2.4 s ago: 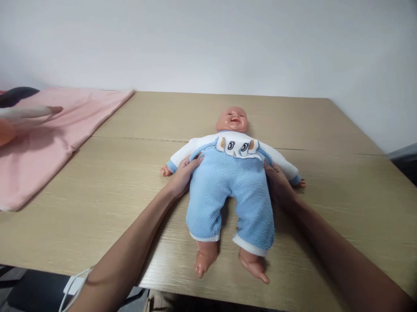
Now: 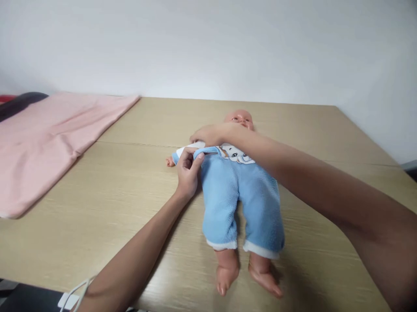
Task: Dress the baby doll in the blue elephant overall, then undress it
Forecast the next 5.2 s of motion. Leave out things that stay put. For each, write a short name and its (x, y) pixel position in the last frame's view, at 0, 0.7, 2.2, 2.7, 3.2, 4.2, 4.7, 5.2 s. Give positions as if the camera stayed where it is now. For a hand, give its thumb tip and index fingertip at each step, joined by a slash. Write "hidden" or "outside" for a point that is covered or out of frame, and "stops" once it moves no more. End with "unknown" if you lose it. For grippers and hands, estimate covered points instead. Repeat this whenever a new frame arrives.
baby doll in white shirt: (240, 173) (241, 173) (236, 173) (237, 173) (238, 173) (247, 168) stops
blue elephant overall: (240, 194) (243, 196) (238, 196) (238, 196) (242, 197) (250, 193) stops
left hand: (203, 151)/(200, 157) (212, 174)/(209, 171) (206, 138)/(202, 145) (215, 149)/(209, 144) (223, 139)/(222, 144) (212, 160)/(210, 149) (203, 157)/(203, 145) (279, 157)/(271, 156)
right hand: (200, 149)/(194, 147) (220, 143)/(205, 135) (210, 147)/(218, 150) (213, 139)/(219, 138) (223, 136)/(224, 137) (239, 140)/(243, 144) (281, 164)/(280, 160) (306, 178)/(310, 165)

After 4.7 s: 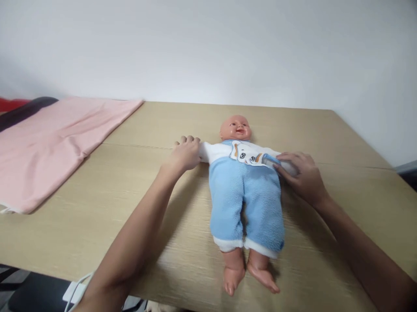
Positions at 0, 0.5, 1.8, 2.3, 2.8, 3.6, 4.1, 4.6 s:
left hand: (201, 158)/(202, 147) (274, 159)/(266, 158) (267, 142)/(262, 143) (262, 142)/(258, 142) stops
right hand: (274, 165)/(275, 162) (299, 179)/(303, 167) (277, 140)/(275, 155) unknown

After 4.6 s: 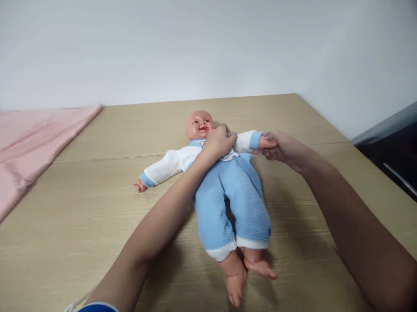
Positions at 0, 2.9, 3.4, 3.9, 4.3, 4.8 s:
left hand: (232, 133)/(230, 135) (222, 131)/(224, 123) (215, 131)/(216, 129) (218, 140)/(217, 135) (189, 173)/(187, 167) (219, 218)/(193, 190)

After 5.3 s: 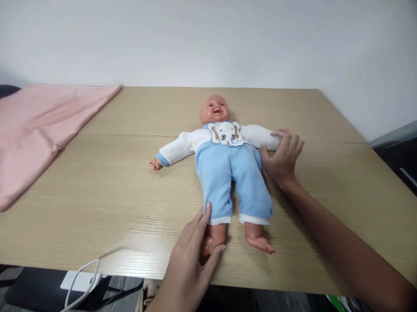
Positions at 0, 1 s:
left hand: (215, 241)/(209, 205) (247, 147)/(233, 118)
right hand: (262, 146)/(270, 135) (273, 120)/(273, 102)

